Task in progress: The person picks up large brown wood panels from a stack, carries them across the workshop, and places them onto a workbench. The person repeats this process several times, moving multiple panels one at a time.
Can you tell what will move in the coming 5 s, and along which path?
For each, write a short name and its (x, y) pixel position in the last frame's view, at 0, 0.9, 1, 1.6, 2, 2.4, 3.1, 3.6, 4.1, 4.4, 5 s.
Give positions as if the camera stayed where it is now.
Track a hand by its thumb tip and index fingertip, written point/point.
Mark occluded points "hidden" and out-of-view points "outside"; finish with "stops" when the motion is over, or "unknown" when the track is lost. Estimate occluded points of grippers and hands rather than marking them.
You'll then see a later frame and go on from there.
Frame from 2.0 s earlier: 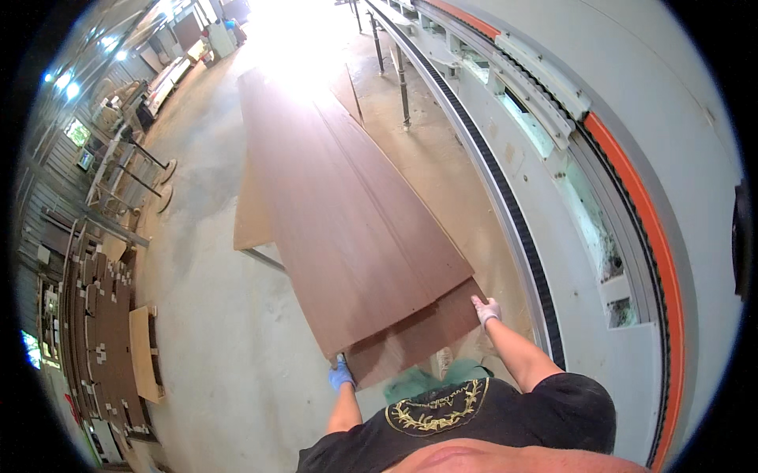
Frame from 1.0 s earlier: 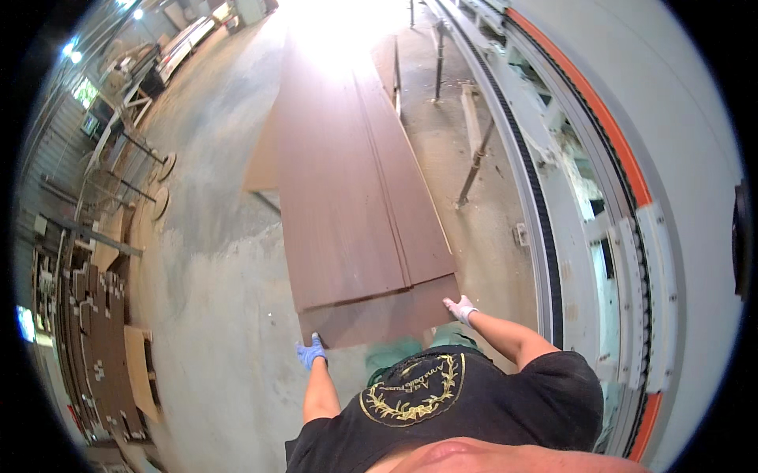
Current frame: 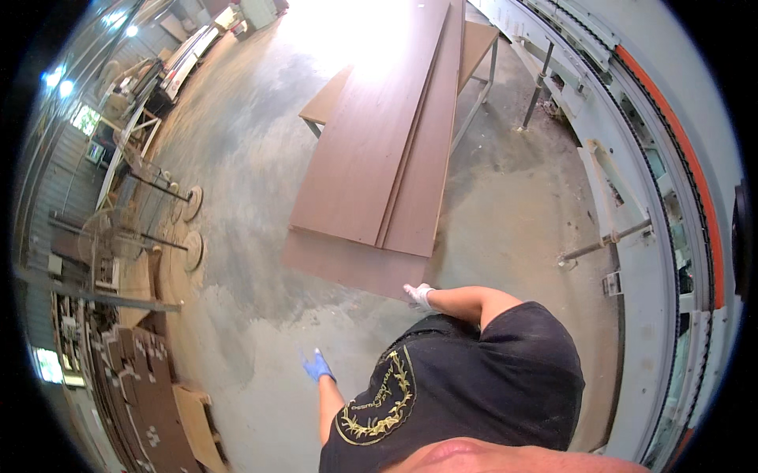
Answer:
stack of long brown wood panels: (385, 124) (309, 94) (306, 90) (280, 80) (266, 71) (263, 57) (275, 41) (301, 28) (311, 7) (323, 1) outside
wheeled metal cart with tan top: (397, 89) (335, 68) (331, 60) (299, 60) (283, 55) (275, 48) (298, 36) (323, 31) (329, 17) (338, 12) (349, 5)
left hand: (318, 349)/(304, 355) (202, 238)/(199, 246) (204, 222)/(202, 229) (193, 209)/(191, 212) (196, 158)/(196, 162) (214, 117)/(216, 107) (229, 84)/(235, 73) (240, 58)/(239, 53) (236, 68)/(232, 72) (268, 23)/(266, 24) (279, 23)/(277, 26)
right hand: (403, 285)/(414, 295) (266, 208)/(274, 217) (256, 202)/(266, 208) (226, 155)/(231, 163) (220, 129)/(225, 136) (214, 107)/(220, 109) (261, 66)/(264, 74) (278, 47)/(279, 52) (296, 21)/(295, 25) (308, 14)/(306, 16) outside

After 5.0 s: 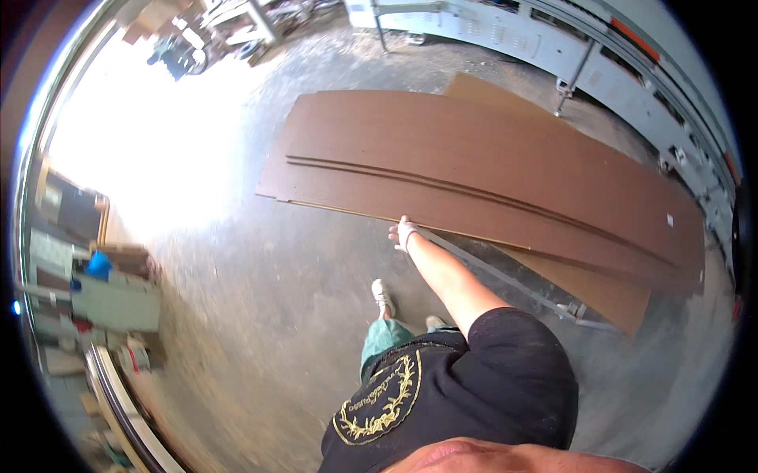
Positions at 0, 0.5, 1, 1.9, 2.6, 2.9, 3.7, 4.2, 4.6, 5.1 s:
stack of long brown wood panels: (491, 166) (525, 125) (525, 125) (525, 125) (508, 107) (513, 104) (515, 109) (521, 126) stops
wheeled metal cart with tan top: (527, 219) (509, 181) (509, 181) (509, 181) (513, 133) (518, 128) stops
left hand: (361, 393)/(345, 395) (297, 206)/(286, 195) (538, 270)/(540, 249) (574, 238)/(566, 222) (571, 343)/(555, 335) (557, 350)/(539, 345) (547, 311)/(528, 308) (566, 273)/(549, 264) (574, 262)/(556, 253) (577, 257)/(559, 248)
right hand: (401, 217)/(391, 226) (462, 286)/(461, 288) (521, 401)/(515, 399) (644, 242)/(643, 244) (625, 231)/(621, 230) (629, 228)/(627, 227) (629, 235)/(627, 233) (632, 242)/(630, 239) stops

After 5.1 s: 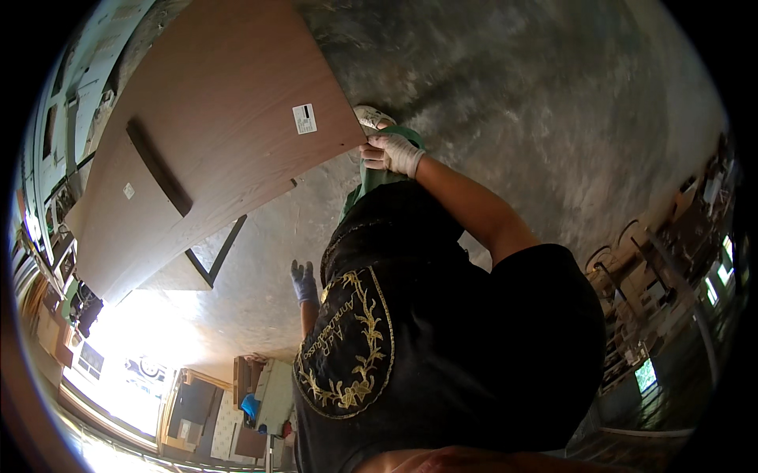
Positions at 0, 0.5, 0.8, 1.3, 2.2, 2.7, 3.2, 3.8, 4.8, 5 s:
stack of long brown wood panels: (172, 171) (165, 186) (98, 271) stops
wheeled metal cart with tan top: (172, 242) (164, 267) (109, 251) stops
left hand: (308, 263)/(294, 259) (323, 260)/(312, 258) (336, 267)/(327, 268) (310, 298)/(312, 297) (257, 317)/(265, 316) (181, 329)/(184, 329) (175, 311)/(178, 309) (150, 321)/(153, 319) (121, 304)/(123, 301) (121, 304)/(123, 301)
right hand: (373, 138)/(367, 137) (368, 152)/(367, 153) (334, 168)/(342, 173) (249, 251)/(247, 252) (187, 305)/(189, 306) (154, 294)/(156, 289) (115, 288)/(114, 284) (112, 286)/(114, 284) (103, 290)/(100, 289) (101, 290)/(100, 289)

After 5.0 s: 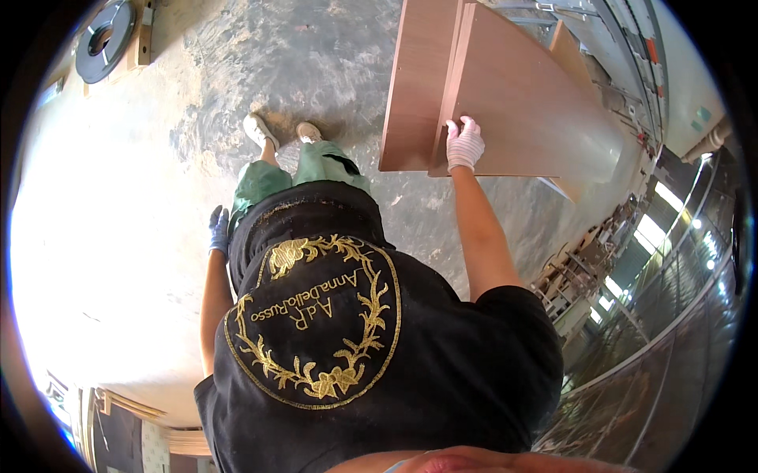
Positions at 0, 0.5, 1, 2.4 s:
left hand: (226, 209)/(223, 206) (225, 202)/(222, 197) (282, 218)/(279, 216) (299, 220)/(299, 218)

